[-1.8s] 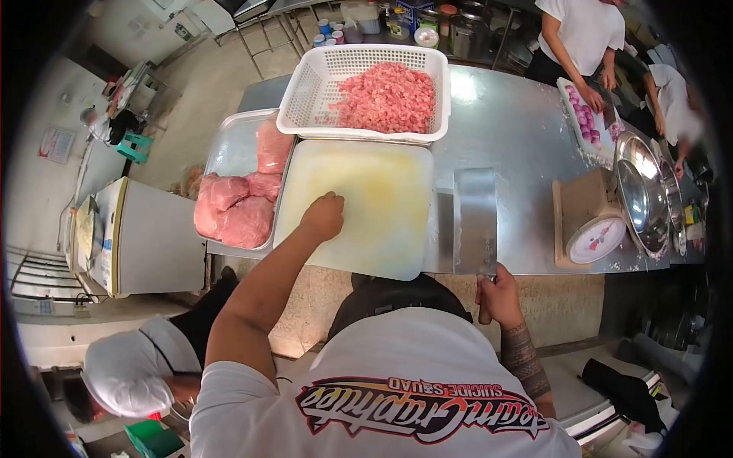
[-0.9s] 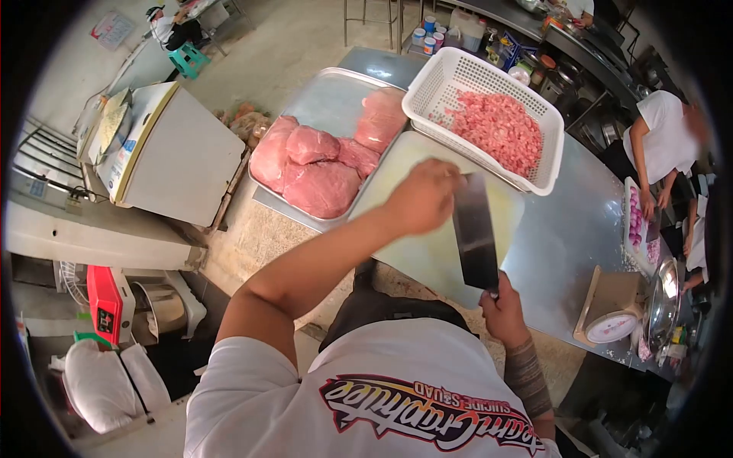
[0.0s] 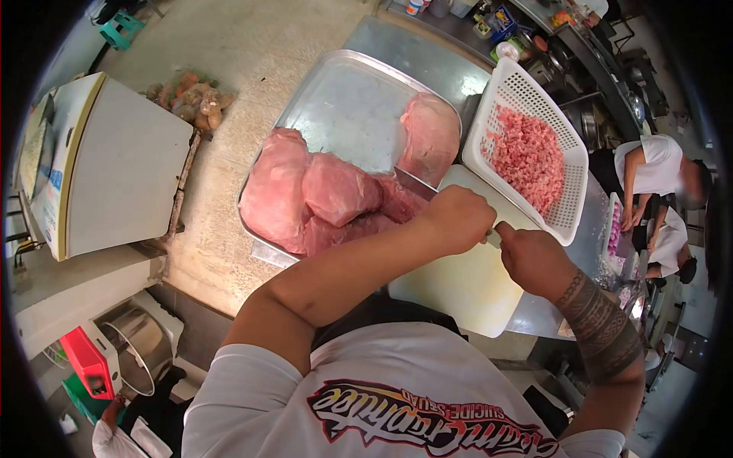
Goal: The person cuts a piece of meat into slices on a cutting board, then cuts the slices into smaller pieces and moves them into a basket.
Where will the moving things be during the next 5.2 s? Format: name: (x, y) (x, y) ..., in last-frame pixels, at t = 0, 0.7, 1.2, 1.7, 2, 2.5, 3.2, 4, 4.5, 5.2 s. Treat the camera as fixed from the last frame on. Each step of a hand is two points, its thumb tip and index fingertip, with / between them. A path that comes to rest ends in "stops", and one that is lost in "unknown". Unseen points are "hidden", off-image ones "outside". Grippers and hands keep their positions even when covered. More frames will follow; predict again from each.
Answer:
steel meat cleaver: (419, 185) (404, 177) (432, 215) (479, 274) (489, 287) (501, 294) (522, 290) (525, 288) (531, 290) (525, 281)
oblong pale pink piece of pork: (428, 137) (428, 137) (428, 137) (435, 114) (432, 107) (412, 113) (481, 290) (481, 285) (487, 273) (488, 272)
left hand: (483, 241)/(477, 225) (475, 228)/(463, 212) (427, 261)/(451, 243) (458, 131)/(413, 84) (434, 137)/(428, 82) (420, 142)/(402, 84) (460, 305)/(496, 276) (475, 303)/(477, 268) (493, 280)/(491, 248) (481, 299)/(493, 257)
right hand: (507, 252)/(505, 237) (498, 237)/(488, 220) (437, 308)/(445, 259) (462, 351)/(482, 313) (467, 349)/(487, 320) (488, 361)/(495, 331) (519, 339)/(520, 315) (521, 328)/(519, 309) (519, 336)/(523, 317) (513, 332)/(519, 318)

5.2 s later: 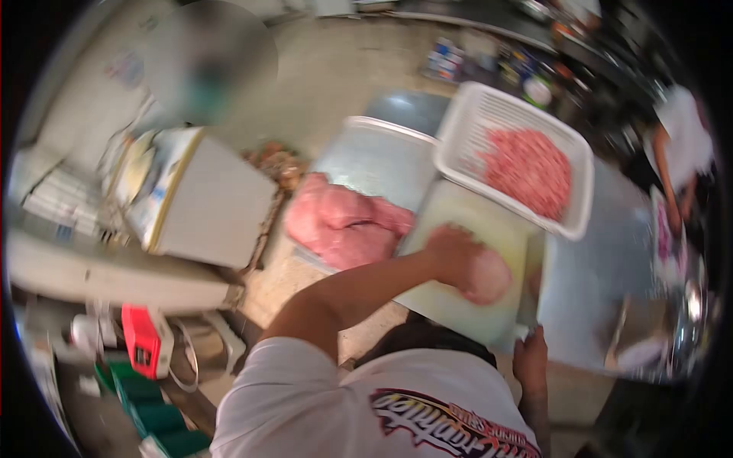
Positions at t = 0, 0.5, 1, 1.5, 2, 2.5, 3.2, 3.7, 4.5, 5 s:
steel meat cleaver: (530, 283) (517, 280) (517, 287) (507, 267) (504, 262) (511, 277) (496, 230) (497, 229) (504, 288) (497, 278)
oblong pale pink piece of pork: (474, 268) (470, 279) (474, 282) (475, 280) (473, 279) (473, 281) (461, 285) stops
left hand: (466, 292)/(479, 253) (476, 305)/(462, 260) (490, 274)/(493, 260) (488, 274)/(489, 263) (488, 273)/(488, 264) (490, 274)/(491, 263) (494, 281)/(506, 280) (499, 269)/(501, 271) (516, 206)/(511, 221) (500, 202)/(495, 218)
right hand: (521, 343)/(530, 328) (509, 339)/(521, 327) (519, 343)/(526, 330) (513, 329)/(516, 323) (511, 321)/(513, 318) (518, 341)/(522, 334) (502, 316)/(506, 305) (501, 320)/(506, 312) (511, 349)/(516, 336) (506, 343)/(511, 325)

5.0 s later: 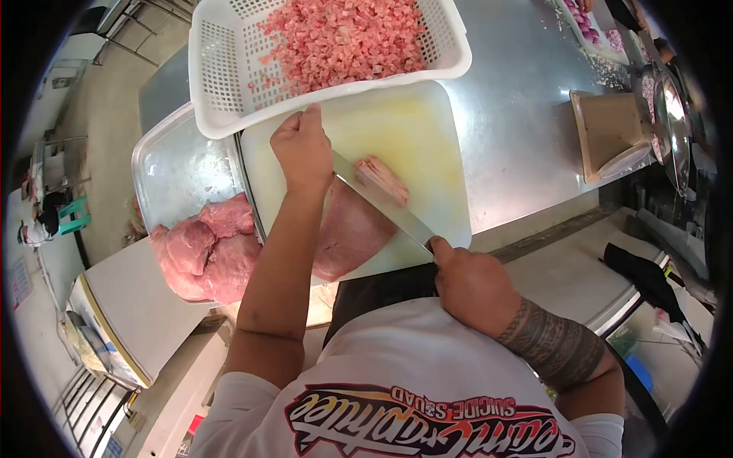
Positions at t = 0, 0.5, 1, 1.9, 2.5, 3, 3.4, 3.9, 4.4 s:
steel meat cleaver: (380, 200) (374, 192) (384, 217) (381, 222) (379, 230) (399, 250) (453, 237) (459, 185) (419, 203)
oblong pale pink piece of pork: (354, 223) (354, 223) (354, 223) (354, 223) (354, 223) (354, 223) (337, 238) (377, 200) (368, 206)
left hand: (312, 105)/(319, 131) (305, 97)/(309, 127) (315, 112)/(319, 143) (346, 130)/(337, 142) (373, 186)/(398, 183) (416, 198)/(415, 197) (321, 237)/(307, 206) (382, 238)/(351, 203) (364, 196)/(363, 172)
right hand: (446, 275)/(439, 248) (434, 258)/(432, 243) (446, 292)/(440, 266) (430, 280)/(430, 265) (418, 283)/(418, 272) (450, 314)/(448, 300) (484, 315)/(485, 303) (500, 256)/(503, 241) (494, 274)/(498, 264)

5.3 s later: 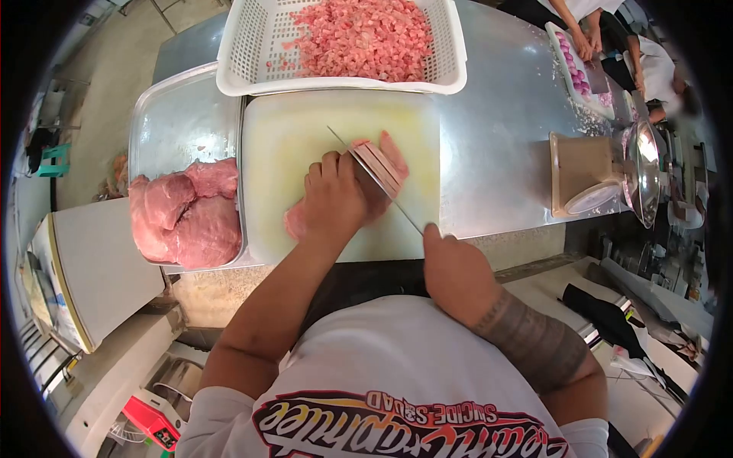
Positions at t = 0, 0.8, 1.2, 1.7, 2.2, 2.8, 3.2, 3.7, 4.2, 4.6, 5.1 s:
steel meat cleaver: (374, 180) (388, 195) (371, 182) (379, 190) (386, 193) (383, 198) (414, 215) (369, 189) (311, 139) (339, 154) (324, 158)
left hand: (351, 178)/(345, 159) (349, 80)/(350, 115) (332, 87)/(325, 112) (358, 154)/(382, 159) (370, 136)/(383, 130) (379, 169)/(385, 162) (363, 120)/(375, 101) (336, 187)/(334, 162) (338, 188)/(332, 163) (337, 187)/(335, 165) (336, 189)/(331, 171)
right hand: (429, 250)/(430, 243) (441, 265)/(442, 256) (415, 232)/(416, 227) (416, 234)/(417, 230) (440, 254)/(440, 246) (418, 240)/(418, 234) (471, 296)/(475, 287) (440, 266)/(441, 258) (372, 202)/(373, 195) (406, 227)/(404, 217) (392, 224)/(390, 216)

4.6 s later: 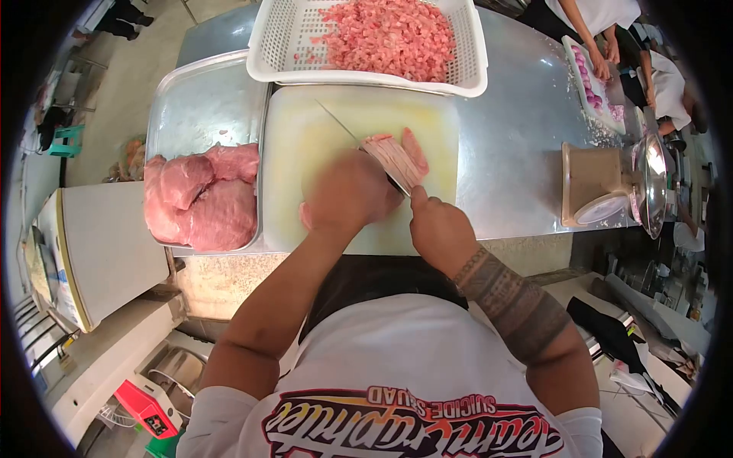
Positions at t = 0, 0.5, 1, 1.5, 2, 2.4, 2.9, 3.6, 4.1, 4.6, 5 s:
steel meat cleaver: (362, 147) (348, 148) (361, 161) (395, 202) (370, 180) (378, 192) (365, 189) (360, 188) (355, 189) (360, 202) (349, 192)
left hand: (358, 179)/(358, 157) (357, 181)/(353, 163) (354, 170)/(350, 166) (348, 86)/(345, 119) (331, 88)/(324, 115) (331, 89)/(325, 118) (309, 76)/(305, 110) (309, 83)/(306, 115) (307, 99)/(302, 124) (307, 101)/(302, 130) (298, 97)/(293, 123)
right hand: (424, 222)/(422, 212) (411, 217)/(410, 209) (422, 225)/(422, 215) (447, 266)/(448, 256) (420, 233)/(420, 227) (436, 261)/(437, 252) (423, 257)/(424, 247) (414, 252)/(415, 244) (404, 239)/(403, 234) (415, 265)/(416, 258) (403, 250)/(405, 244)

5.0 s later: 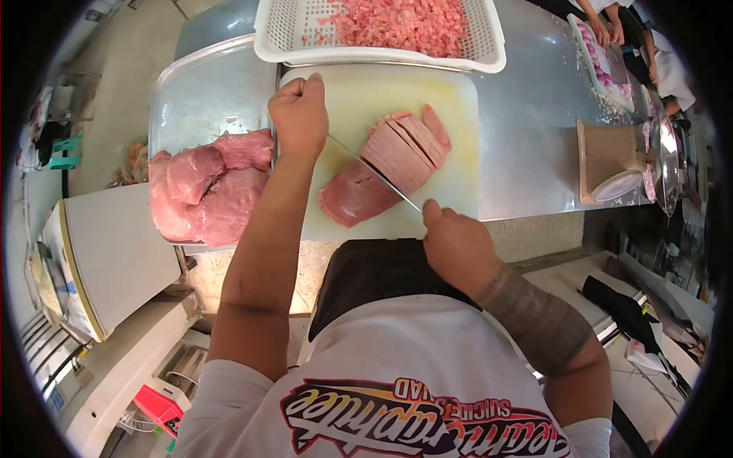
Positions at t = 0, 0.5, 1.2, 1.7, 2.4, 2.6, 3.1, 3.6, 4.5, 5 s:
steel meat cleaver: (374, 173) (369, 180) (371, 183) (373, 194) (374, 200) (362, 195) (368, 207) (360, 195) (341, 201) (341, 192)
left hand: (314, 75)/(310, 103) (310, 90)/(307, 119) (313, 93)/(310, 119) (307, 93)/(305, 123) (305, 97)/(300, 125) (298, 103)/(297, 133) (298, 101)/(294, 126) (289, 98)/(288, 124) (351, 234)/(335, 194) (356, 233)/(333, 192)
right hand: (434, 232)/(436, 224) (426, 233)/(427, 227) (426, 230)/(429, 225) (435, 258)/(441, 248) (436, 267)/(442, 254) (421, 250)/(424, 240) (433, 272)/(439, 260) (416, 254)/(421, 243) (406, 254)/(407, 242) (406, 248)/(407, 233)

